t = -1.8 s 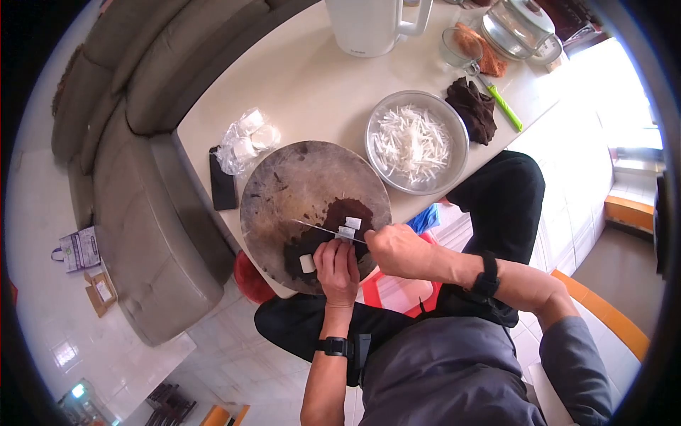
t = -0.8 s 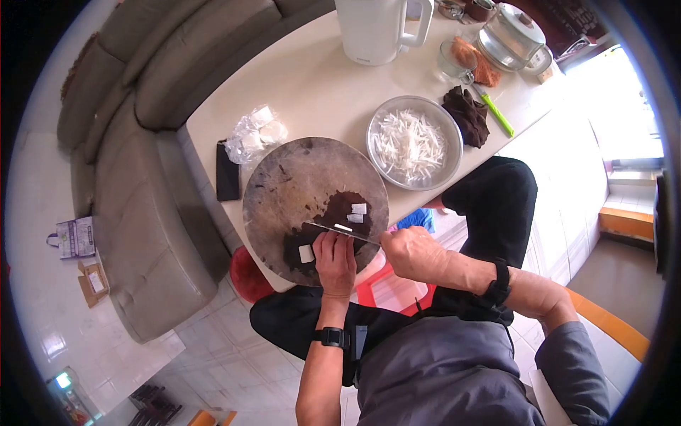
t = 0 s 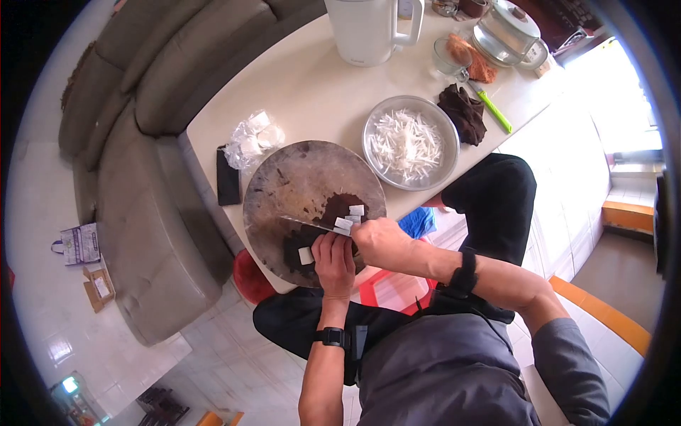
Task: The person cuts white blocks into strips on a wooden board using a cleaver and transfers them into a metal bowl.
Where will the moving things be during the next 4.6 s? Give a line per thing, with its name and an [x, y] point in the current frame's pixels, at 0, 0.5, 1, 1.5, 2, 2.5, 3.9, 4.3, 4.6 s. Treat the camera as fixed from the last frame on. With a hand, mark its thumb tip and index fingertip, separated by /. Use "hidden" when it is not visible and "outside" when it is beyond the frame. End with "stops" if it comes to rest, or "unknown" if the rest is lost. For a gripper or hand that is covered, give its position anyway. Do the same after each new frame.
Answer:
metal cleaver: [317, 226] [335, 233] [331, 230] [329, 219] [333, 235] [313, 228] [313, 227] [339, 225] [338, 213]
right hand: [365, 245]/[364, 239] [389, 253]/[386, 247] [381, 251]/[378, 244] [374, 239]/[375, 237] [385, 255]/[383, 249] [363, 248]/[361, 241] [360, 248]/[360, 243] [372, 241]/[376, 237] [377, 237]/[382, 235]

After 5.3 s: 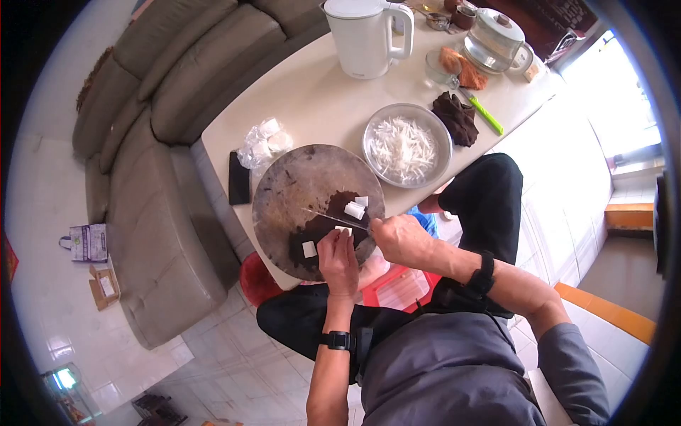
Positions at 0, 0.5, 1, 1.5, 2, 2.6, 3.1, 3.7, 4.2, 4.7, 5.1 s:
metal cleaver: [336, 219] [340, 232] [335, 230] [320, 224] [337, 229] [323, 224] [336, 221] [337, 231] [316, 226] [330, 231] [324, 229]
right hand: [377, 236]/[383, 233] [396, 248]/[393, 242] [388, 248]/[386, 241] [368, 242]/[368, 238] [393, 250]/[389, 242] [373, 242]/[371, 235] [384, 236]/[382, 231] [393, 250]/[389, 243] [366, 241]/[363, 235] [386, 247]/[382, 240] [378, 243]/[375, 237]

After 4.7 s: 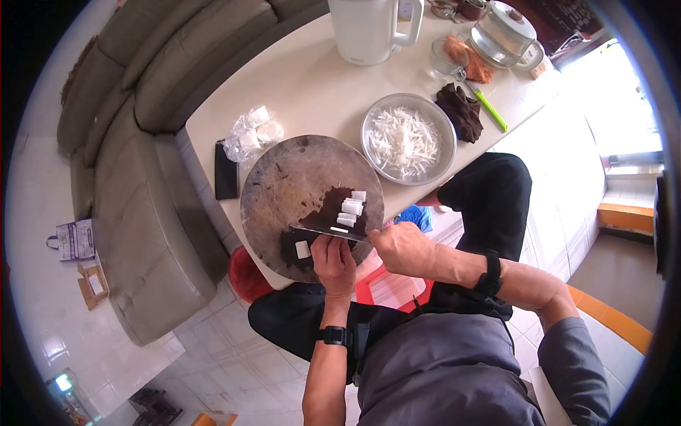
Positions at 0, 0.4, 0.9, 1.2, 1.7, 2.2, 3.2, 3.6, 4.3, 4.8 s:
metal cleaver: [327, 232] [320, 230] [331, 223] [330, 233] [318, 230] [330, 224] [311, 227] [332, 229] [327, 234] [323, 226]
right hand: [386, 250]/[383, 243] [378, 245]/[374, 240] [378, 240]/[377, 236] [390, 252]/[387, 248] [372, 246]/[369, 239] [376, 241]/[375, 237] [360, 244]/[359, 239] [381, 244]/[381, 240] [387, 250]/[382, 245] [367, 240]/[366, 238]

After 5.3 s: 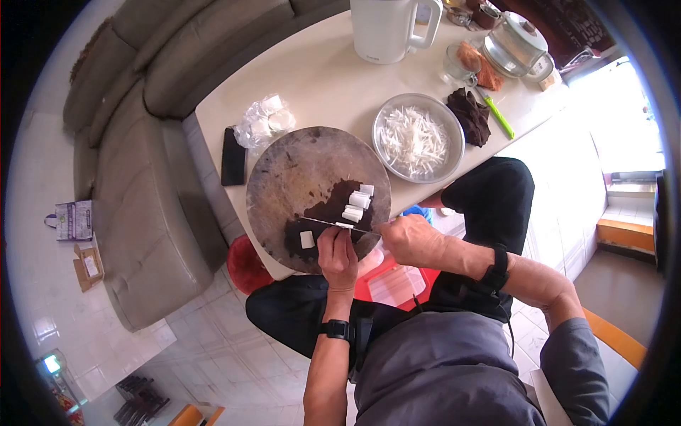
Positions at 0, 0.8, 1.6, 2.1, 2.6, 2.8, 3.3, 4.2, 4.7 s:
metal cleaver: [336, 225] [309, 221] [344, 224] [339, 222] [327, 224] [330, 224] [323, 222] [362, 206] [393, 193]
right hand: [392, 243]/[391, 237] [359, 238]/[359, 232] [406, 242]/[402, 235] [400, 237]/[396, 233] [385, 239]/[384, 233] [388, 241]/[386, 235] [373, 243]/[373, 238] [405, 242]/[407, 238] [422, 220]/[427, 220]

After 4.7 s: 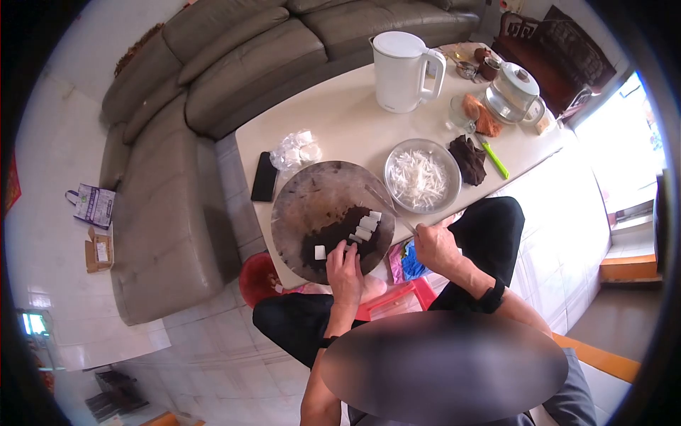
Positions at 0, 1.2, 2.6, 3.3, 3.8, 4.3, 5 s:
metal cleaver: [396, 216] [414, 220] [410, 232] [421, 238] [410, 239] [371, 250] [360, 260]
white food block: [348, 248] hidden [328, 213] [342, 235] [353, 251] stops
white food block: [320, 252] [320, 252] [321, 251] [308, 237] stops
left hand: [357, 256]/[354, 246] [346, 241]/[348, 231] [328, 251]/[318, 241] [333, 221]/[334, 212] [350, 248]/[349, 243] [350, 260]/[346, 254] [353, 266]/[354, 259]
right hand: [419, 239]/[423, 240] [431, 258]/[435, 262] [429, 272]/[433, 271] [439, 271]/[439, 281] [432, 277]/[435, 286] [406, 280]/[410, 277] [408, 283]/[407, 276]

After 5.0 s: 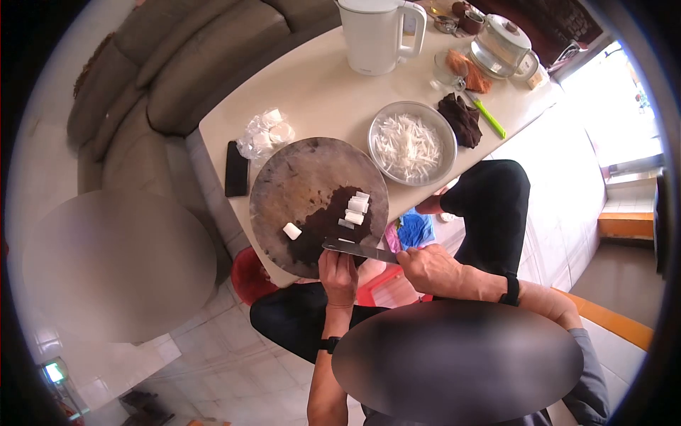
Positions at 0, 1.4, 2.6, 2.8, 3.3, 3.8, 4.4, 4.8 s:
metal cleaver: [354, 249] [336, 244] [347, 250] [344, 249] [346, 249] [351, 249] [343, 251] [371, 232]
right hand: [411, 269]/[409, 261] [388, 269]/[386, 261] [399, 279]/[397, 269] [397, 277]/[394, 266] [401, 278]/[395, 266] [407, 275]/[405, 268] [395, 275]/[393, 268] [418, 266]/[419, 261]

